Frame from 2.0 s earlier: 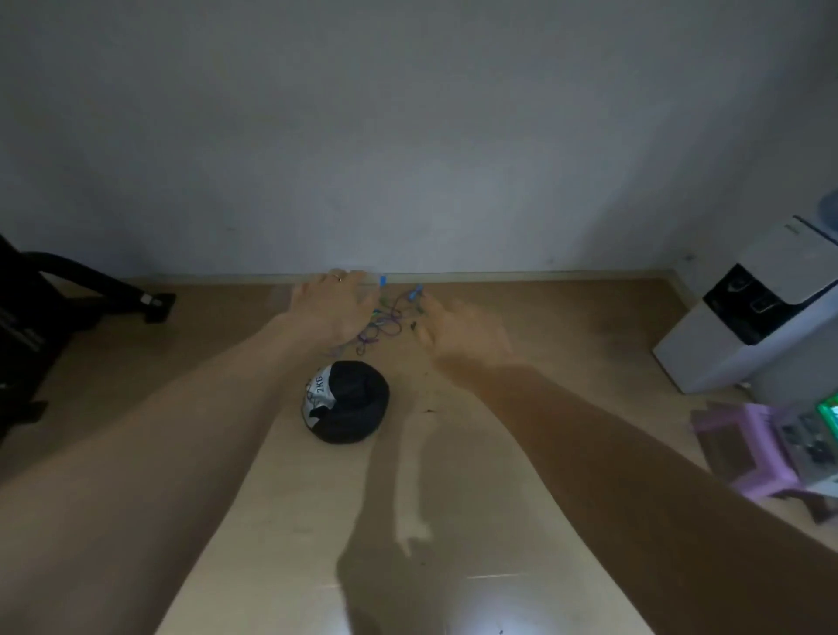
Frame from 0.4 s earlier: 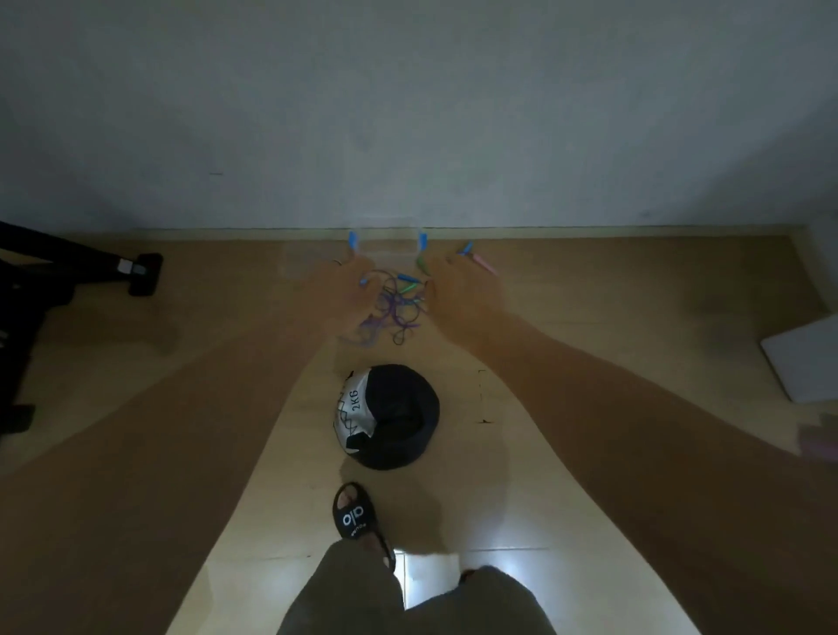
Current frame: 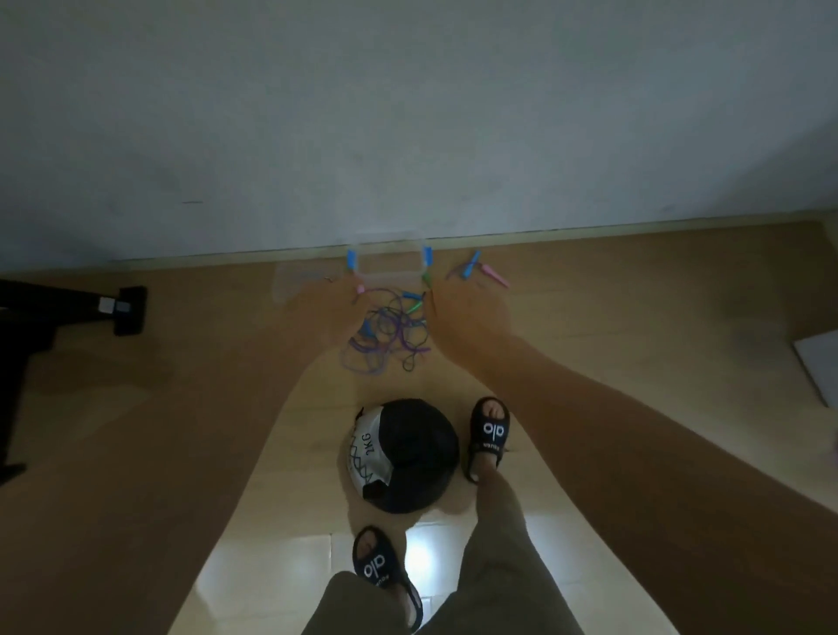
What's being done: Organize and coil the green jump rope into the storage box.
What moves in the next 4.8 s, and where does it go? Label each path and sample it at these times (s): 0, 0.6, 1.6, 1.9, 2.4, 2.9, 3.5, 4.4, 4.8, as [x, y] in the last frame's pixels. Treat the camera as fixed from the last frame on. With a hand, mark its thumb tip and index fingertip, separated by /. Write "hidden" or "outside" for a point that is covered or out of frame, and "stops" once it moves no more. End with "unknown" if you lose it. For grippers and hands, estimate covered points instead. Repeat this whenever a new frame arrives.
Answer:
green-handled jump rope with teal cord: [403, 325] [403, 325] [403, 325] [403, 325] [386, 311] [386, 293] [377, 279] stops
left hand: [356, 287]/[352, 303] [388, 227]/[384, 229] [376, 287]/[373, 285] [380, 301]/[380, 295] [380, 311]/[382, 300] [381, 284]/[381, 281] [374, 280]/[368, 280] [371, 270]/[365, 276] [359, 275]/[347, 280]
right hand: [444, 306]/[438, 297] [427, 219]/[431, 225] [394, 289]/[396, 287] [392, 308]/[392, 305] [392, 310]/[392, 309] [382, 281]/[380, 283] [384, 277]/[385, 280] [373, 284]/[368, 275] [398, 277]/[405, 275]

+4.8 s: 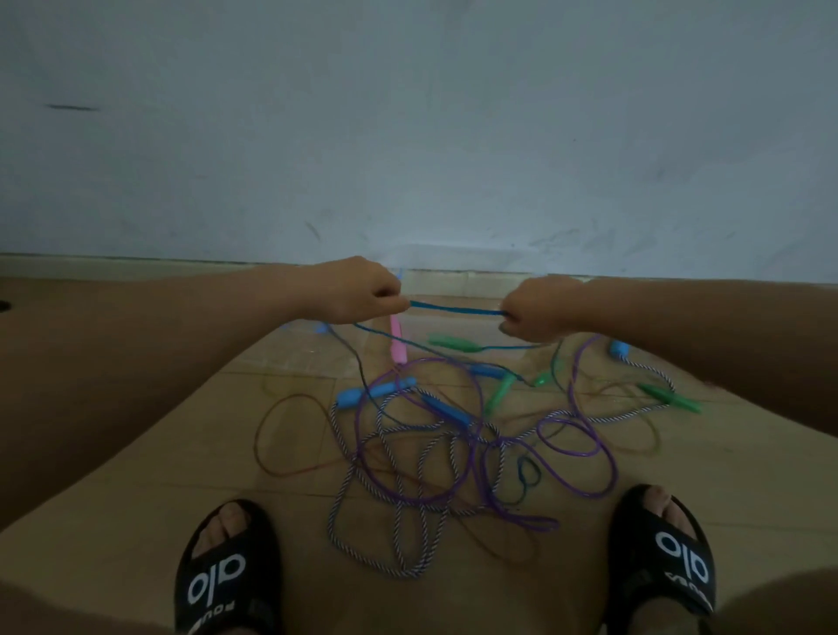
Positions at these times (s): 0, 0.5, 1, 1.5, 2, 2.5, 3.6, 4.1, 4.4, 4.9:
green-handled jump rope with teal cord: [452, 310] [457, 323] [449, 284] [449, 312] [451, 289] [434, 299] [426, 293] [439, 292] [446, 287] [459, 302]
left hand: [409, 297]/[372, 307] [439, 275]/[412, 296] [410, 267]/[375, 287] [432, 270]/[398, 290] [363, 274]/[319, 281] [423, 279]/[383, 291] [369, 269]/[353, 279] [378, 264]/[349, 269] [365, 290]/[318, 298] [350, 306]/[306, 306]
right hand: [504, 321]/[519, 320] [438, 277]/[438, 298] [487, 296]/[493, 310] [433, 296]/[456, 301] [560, 306]/[566, 300] [429, 304]/[439, 320] [445, 302]/[449, 293] [470, 307]/[475, 302] [514, 294]/[519, 307] [576, 299]/[581, 312]

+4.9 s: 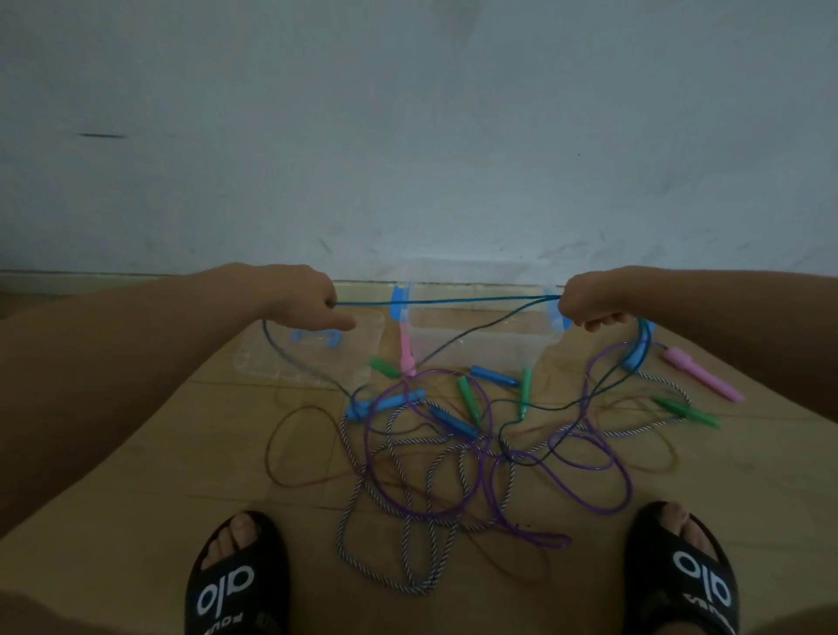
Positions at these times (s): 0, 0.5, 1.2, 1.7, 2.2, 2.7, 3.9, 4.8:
green-handled jump rope with teal cord: [465, 314] [457, 362] [454, 314] [446, 286] [448, 288] [462, 328] [452, 333] [458, 338]
left hand: [359, 318]/[316, 318] [369, 329]/[364, 304] [429, 301]/[398, 302] [432, 288]/[417, 312] [416, 275]/[396, 292] [423, 329]/[410, 263] [423, 222]/[444, 237] [459, 295]/[444, 298]
right hand: [584, 310]/[588, 323] [462, 321]/[468, 326] [456, 304]/[452, 289] [465, 313]/[452, 298] [457, 315]/[476, 319] [440, 273]/[443, 284] [500, 239]/[491, 245] [427, 277]/[454, 312]

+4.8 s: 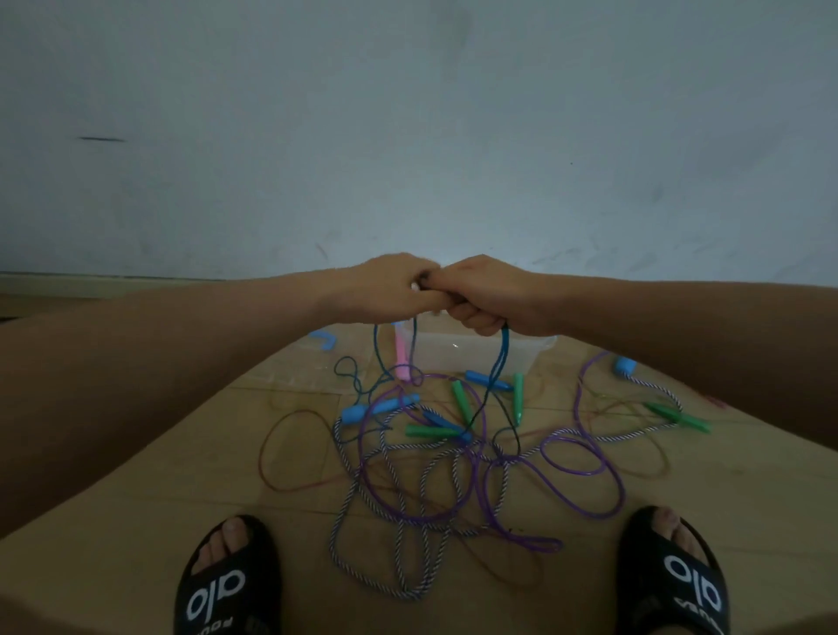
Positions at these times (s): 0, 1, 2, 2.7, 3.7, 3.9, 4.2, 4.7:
green-handled jump rope with teal cord: [452, 340] [436, 292] [445, 318] [450, 305] [441, 308] [445, 303] [446, 315] [463, 311]
left hand: [453, 299]/[438, 302] [406, 283]/[360, 295] [316, 300]/[295, 317] [298, 304]/[287, 318] [439, 306]/[427, 325] [365, 289]/[335, 307] [405, 318]/[415, 316] [380, 306]/[369, 321]
right hand: [421, 280]/[447, 315] [455, 276]/[475, 308] [470, 307]/[492, 312] [479, 307]/[508, 317] [438, 292]/[443, 317] [463, 299]/[470, 322] [447, 306]/[449, 328] [463, 311]/[467, 330]

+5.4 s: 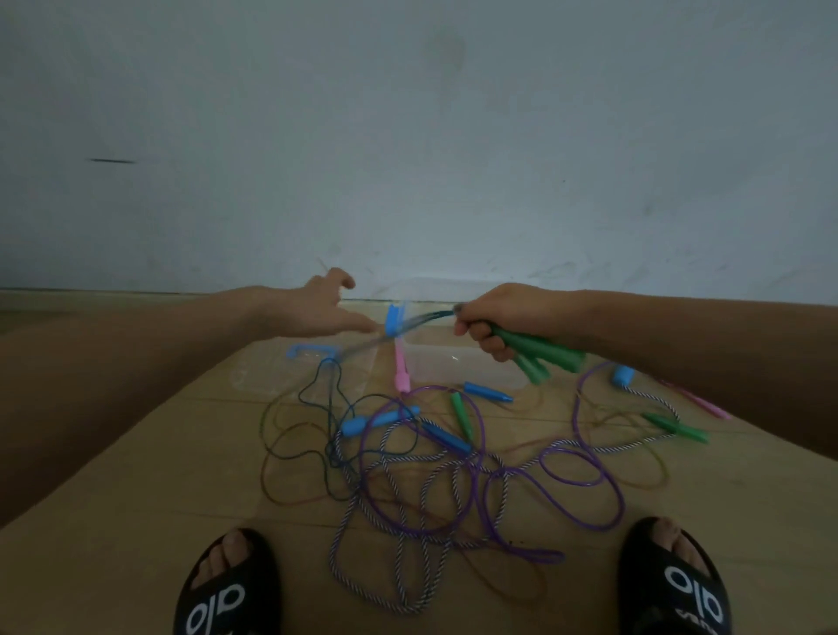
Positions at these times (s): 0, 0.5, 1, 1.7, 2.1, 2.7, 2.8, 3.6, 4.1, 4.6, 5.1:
green-handled jump rope with teal cord: [478, 327] [445, 329] [439, 312] [434, 305] [438, 299] [419, 336] [427, 346] [502, 315] [397, 287] [439, 310] [456, 307]
left hand: [380, 323]/[356, 296] [464, 328]/[471, 335] [460, 326]/[445, 334] [443, 326]/[424, 317] [434, 311]/[414, 301] [420, 350]/[405, 328] [438, 375]/[420, 338] [503, 322]/[491, 318] [396, 287]/[374, 286] [437, 324]/[415, 312] [456, 317]/[436, 293]
right hand: [454, 310]/[461, 332] [472, 287]/[461, 294] [461, 296]/[454, 296] [434, 272]/[449, 306] [455, 267]/[462, 309] [423, 349]/[437, 353] [430, 356]/[451, 372] [462, 296]/[481, 309] [424, 300]/[433, 342] [437, 254]/[460, 289] [442, 260]/[465, 289]

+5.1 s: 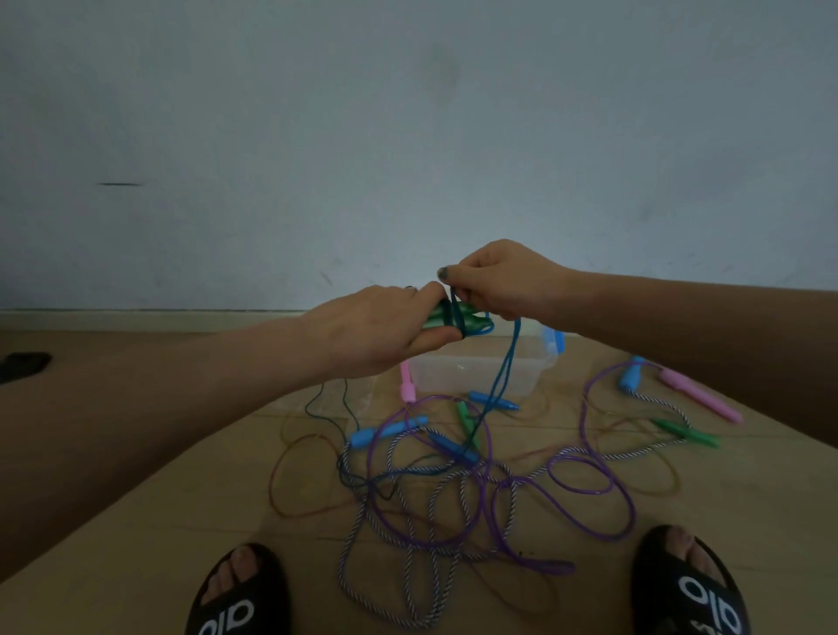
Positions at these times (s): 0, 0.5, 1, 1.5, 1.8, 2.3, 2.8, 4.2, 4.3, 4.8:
green-handled jump rope with teal cord: [456, 318] [463, 319] [491, 312] [424, 320] [424, 339] [471, 340] [481, 362] [450, 363] [452, 355] [475, 333]
left hand: [455, 328]/[436, 304] [466, 332]/[438, 307] [484, 328]/[475, 301] [399, 328]/[393, 321] [400, 335]/[398, 329] [449, 348]/[443, 326] [460, 375]/[448, 364] [419, 354]/[414, 340] [430, 346]/[423, 329] [448, 337]/[448, 316]
right hand: [440, 272]/[463, 300] [442, 262]/[469, 286] [487, 320]/[496, 319] [439, 344]/[441, 385] [421, 321]/[443, 345] [421, 286]/[468, 314] [412, 303]/[469, 311] [401, 297]/[461, 307] [400, 288]/[460, 299] [436, 329]/[448, 335]

